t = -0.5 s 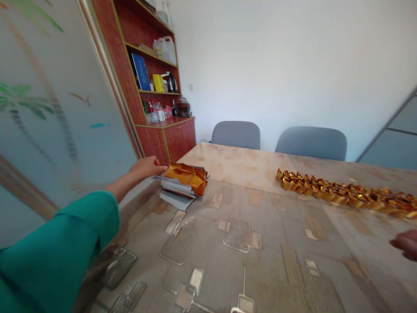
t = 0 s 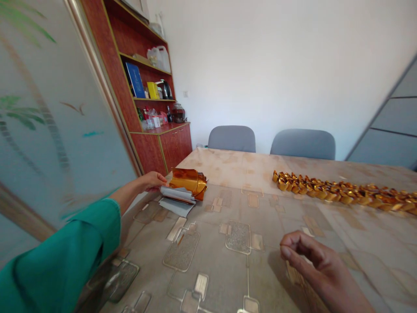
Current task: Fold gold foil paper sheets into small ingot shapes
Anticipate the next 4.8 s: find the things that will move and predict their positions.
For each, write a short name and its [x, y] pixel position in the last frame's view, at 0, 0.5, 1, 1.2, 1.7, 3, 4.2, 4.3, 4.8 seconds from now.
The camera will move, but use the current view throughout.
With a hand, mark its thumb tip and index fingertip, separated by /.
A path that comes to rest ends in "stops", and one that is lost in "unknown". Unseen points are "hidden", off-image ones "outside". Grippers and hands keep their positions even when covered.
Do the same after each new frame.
gold foil paper sheet: [187, 178] [182, 176] [259, 218] [278, 249] [268, 272] [266, 256] [268, 257] [268, 257] [267, 250]
left hand: [171, 180]/[169, 179] [167, 174]/[168, 172] [235, 218]/[248, 212] [263, 270]/[278, 265] [255, 291]/[254, 282] outside/[273, 275] outside/[269, 270] outside/[271, 270] outside/[268, 269]
right hand: [282, 249]/[285, 262] [289, 247]/[290, 257] [280, 256]/[298, 210] [294, 255]/[281, 230] [299, 298]/[288, 296] [289, 256]/[291, 266] [285, 249]/[297, 263] [286, 247]/[293, 256] [275, 281]/[262, 275]

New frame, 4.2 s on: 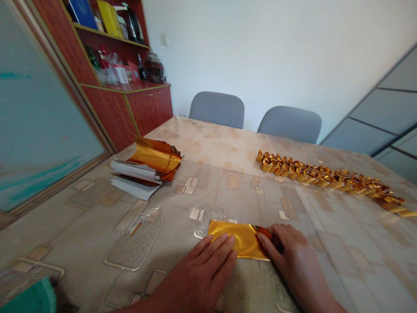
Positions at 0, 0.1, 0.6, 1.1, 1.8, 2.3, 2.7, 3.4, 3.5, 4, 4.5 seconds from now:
left hand: outside/[239, 257] outside/[241, 258] [219, 311]/[238, 257] outside/[238, 255] outside/[249, 258] [207, 274]/[223, 261] [218, 248]/[217, 253] [214, 251]/[211, 251] [212, 253]/[210, 254] [207, 248]/[214, 246] [213, 233]/[211, 233]
right hand: [259, 234]/[267, 246] [260, 232]/[265, 239] [244, 276]/[231, 266] [272, 279]/[260, 274] [270, 270]/[261, 277] [268, 269]/[263, 282] [254, 260]/[257, 272] [231, 252]/[231, 264] [233, 255]/[231, 268] [228, 255]/[227, 263] [232, 248]/[234, 264]

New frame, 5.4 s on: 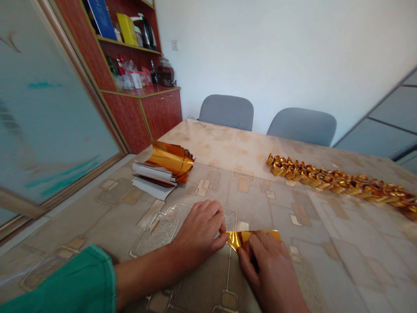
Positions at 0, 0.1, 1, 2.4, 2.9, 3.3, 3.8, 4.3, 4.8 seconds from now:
gold foil paper sheet: [247, 238] [248, 239] [247, 238] [258, 245] [262, 251] [248, 229] [258, 244] [245, 256] [242, 249]
left hand: [224, 233]/[222, 233] [223, 232]/[220, 231] [231, 298]/[244, 258] [240, 241]/[250, 238] [245, 247]/[238, 250] [240, 237]/[243, 242] [241, 241]/[248, 246] [229, 267]/[228, 274] [227, 273]/[223, 272]
right hand: [243, 243]/[248, 258] [244, 243]/[248, 256] [245, 250]/[241, 244] [274, 241]/[274, 236] [274, 240]/[274, 233] [282, 235]/[275, 213] [260, 251]/[254, 257] [262, 262]/[254, 264] [247, 261]/[253, 278]

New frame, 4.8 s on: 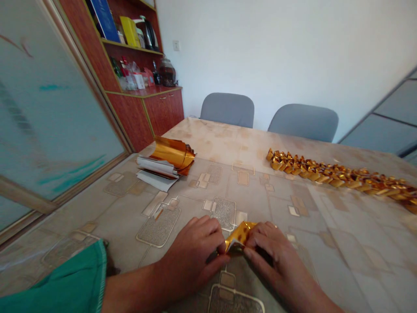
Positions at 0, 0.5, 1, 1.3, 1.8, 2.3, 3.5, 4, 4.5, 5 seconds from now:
gold foil paper sheet: [240, 236] [238, 239] [237, 238] [236, 238] [237, 239] [240, 239] [247, 237] [249, 240] [252, 238] [248, 241]
left hand: [226, 257]/[222, 256] [222, 240]/[215, 247] [223, 241]/[216, 246] [223, 235]/[219, 241] [225, 263]/[233, 258] [221, 270]/[236, 260] [229, 263]/[234, 258] [239, 242]/[255, 233] [235, 240]/[249, 234] [239, 240]/[249, 220]
right hand: [244, 246]/[250, 260] [250, 245]/[250, 255] [248, 244]/[248, 253] [249, 244]/[248, 252] [247, 244]/[247, 253] [247, 246]/[249, 251] [260, 278]/[245, 268] [262, 249]/[250, 225] [275, 238]/[266, 224] [265, 234]/[260, 236]

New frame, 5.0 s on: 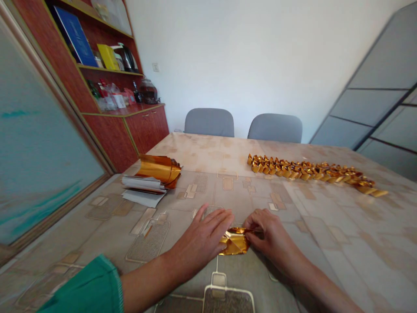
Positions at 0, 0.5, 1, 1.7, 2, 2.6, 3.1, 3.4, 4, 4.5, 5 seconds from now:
gold foil paper sheet: [236, 241] [239, 243] [237, 251] [239, 252] [238, 250] [238, 251] [237, 251] [237, 251] [236, 251] [237, 251] [240, 253]
left hand: [228, 241]/[234, 221] [230, 236]/[224, 245] [223, 269]/[233, 258] [220, 278]/[229, 261] [223, 279]/[236, 255] [228, 300]/[242, 259] [228, 288]/[237, 271] [225, 276]/[230, 273] [226, 274]/[238, 262] [225, 275]/[236, 264] [220, 279]/[237, 263]
right hand: [250, 232]/[246, 235] [259, 250]/[251, 258] [249, 269]/[246, 270] [260, 269]/[241, 257] [254, 259]/[244, 260] [245, 247]/[249, 252] [244, 244]/[248, 251] [242, 240]/[246, 248] [243, 242]/[246, 250] [243, 241]/[244, 248] [246, 243]/[246, 253]

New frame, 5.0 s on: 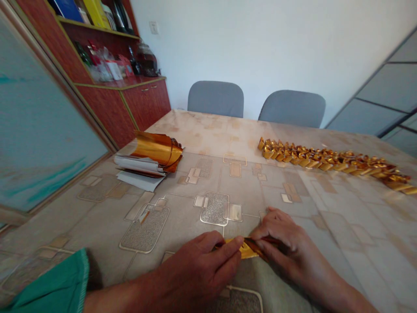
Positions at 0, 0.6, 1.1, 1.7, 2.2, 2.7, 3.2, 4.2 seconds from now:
left hand: [225, 274]/[243, 258] [228, 275]/[247, 257] [228, 277]/[243, 254] [227, 280]/[251, 262] [228, 271]/[252, 266] outside/[243, 270] outside/[237, 271] [196, 307]/[231, 267]
right hand: [255, 239]/[255, 250] [258, 245]/[262, 255] [261, 244]/[261, 255] [254, 248]/[253, 255] [253, 249]/[253, 251] [249, 251]/[254, 250] [257, 257]/[246, 252] [269, 304]/[256, 265]

